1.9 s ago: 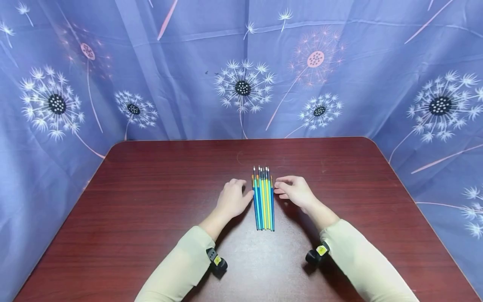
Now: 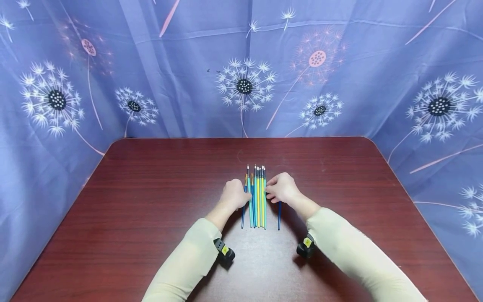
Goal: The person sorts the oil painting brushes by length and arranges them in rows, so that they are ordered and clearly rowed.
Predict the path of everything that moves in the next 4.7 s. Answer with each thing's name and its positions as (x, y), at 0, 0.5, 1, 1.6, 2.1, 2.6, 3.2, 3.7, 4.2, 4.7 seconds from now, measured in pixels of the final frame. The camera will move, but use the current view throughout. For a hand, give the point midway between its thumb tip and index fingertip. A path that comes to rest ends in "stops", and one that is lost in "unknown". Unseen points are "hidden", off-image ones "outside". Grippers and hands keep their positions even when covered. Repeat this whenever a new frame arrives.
blue flat-tip brush: (244, 201) (244, 201) (244, 199) (241, 198) (238, 197) (234, 192) (224, 188) (215, 187) (204, 185) (194, 184)
teal long brush: (264, 197) (265, 197) (265, 196) (266, 196) (266, 196) (268, 195) (275, 193) (285, 190) (296, 188) (302, 186)
left hand: (249, 197) (248, 197) (251, 197) (247, 198) (242, 192) (237, 190) (226, 186) (218, 184) (206, 181) (197, 181)
right hand: (268, 188) (266, 190) (267, 190) (266, 189) (268, 189) (271, 187) (278, 185) (288, 183) (299, 180) (307, 179)

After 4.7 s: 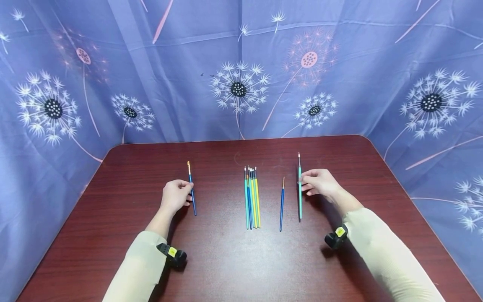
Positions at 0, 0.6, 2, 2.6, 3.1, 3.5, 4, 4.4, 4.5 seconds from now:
blue flat-tip brush: (192, 188) (181, 189) (171, 189) stops
teal long brush: (300, 186) (308, 184) stops
left hand: (195, 185) (184, 185) (172, 185) (173, 183) (174, 182) (174, 182) (175, 180) stops
right hand: (304, 178) (312, 177) (317, 177) (316, 178) (316, 177) (314, 177) (310, 175) (305, 176) (304, 176)

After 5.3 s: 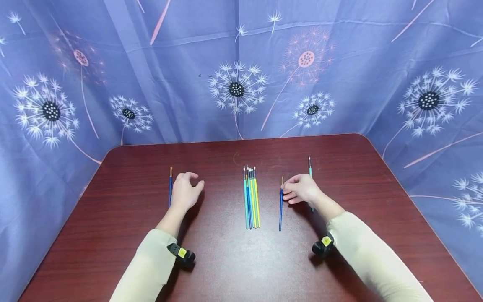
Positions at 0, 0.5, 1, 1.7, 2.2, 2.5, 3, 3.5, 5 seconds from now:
teal long brush: (245, 198) (245, 198) (245, 198) (245, 198) (244, 197) (241, 196) (239, 198) (240, 196) (280, 193)
blue fine-tip brush: (281, 203) (268, 202) (257, 203) stops
left hand: (202, 179) (225, 188) (242, 193) (245, 196) (245, 196) (245, 197) (244, 197) (241, 199) (282, 194)
right hand: (286, 187) (273, 191) (263, 191) (263, 191) (263, 192) (263, 193) (264, 193) (274, 188) (316, 183)

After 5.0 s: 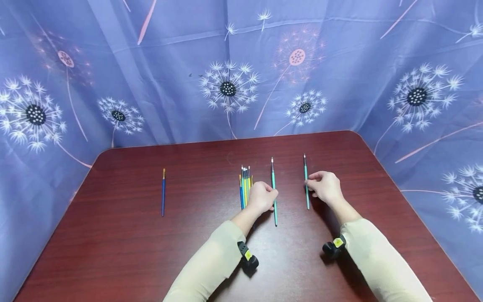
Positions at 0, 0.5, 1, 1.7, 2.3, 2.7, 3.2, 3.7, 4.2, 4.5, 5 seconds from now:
teal long brush: (274, 191) (290, 188) (293, 186) (303, 186) (304, 186) (299, 185) (292, 185) (290, 185) (295, 184) (301, 183) (307, 182)
teal long brush: (306, 181) (306, 182) (305, 182) (305, 182) (304, 182) (302, 183) (300, 183) (296, 182) (296, 182) (302, 182) (310, 181)
left hand: (277, 193) (292, 189) (295, 185) (303, 184) (301, 181) (296, 181) (285, 181) (269, 177) (246, 176) (240, 183) (237, 186)
right hand: (310, 180) (309, 183) (309, 183) (309, 183) (308, 182) (303, 181) (298, 182) (295, 181) (299, 182) (305, 182) (312, 182)

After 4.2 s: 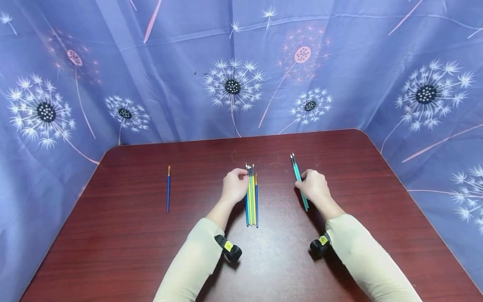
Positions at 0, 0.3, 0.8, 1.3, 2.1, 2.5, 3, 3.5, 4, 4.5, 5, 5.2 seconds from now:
teal long brush: (299, 183) (305, 181) (311, 181) stops
blue flat-tip brush: (246, 200) (246, 200) (246, 200) (246, 200) (246, 199) (243, 198) (241, 198) (239, 197) (227, 199) (224, 201) stops
teal fine-tip brush: (248, 195) (248, 195) (248, 195) (248, 195) (248, 195) (248, 195) (248, 195) (247, 194) (240, 194) (232, 195) (226, 195) (226, 195)
teal long brush: (300, 180) (306, 180) (314, 180) stops
left hand: (250, 174) (244, 181) (241, 184) (241, 184) (246, 189) (246, 191) (246, 189) (242, 190) (229, 191) (224, 192) stops
right hand: (303, 180) (309, 181) (316, 180) (314, 177) (281, 182) (265, 188) (258, 191) stops

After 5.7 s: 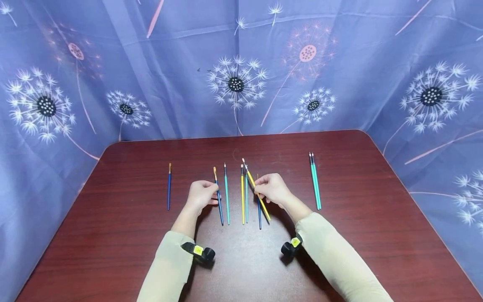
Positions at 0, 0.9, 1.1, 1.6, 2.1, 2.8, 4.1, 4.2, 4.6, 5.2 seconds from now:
blue flat-tip brush: (219, 196) (186, 190) (176, 189) (160, 191) (159, 192) (163, 191) (170, 189) stops
yellow long brush: (257, 190) (271, 185) (274, 186) (284, 186) (296, 185) stops
left hand: (219, 188) (186, 182) (176, 182) (161, 184) (161, 185) (164, 184) (174, 181) (174, 180) (176, 175) (175, 182)
right hand: (257, 189) (273, 185) (276, 186) (286, 183) (298, 183) (301, 179) (303, 177) (303, 177) (295, 175) (284, 176)

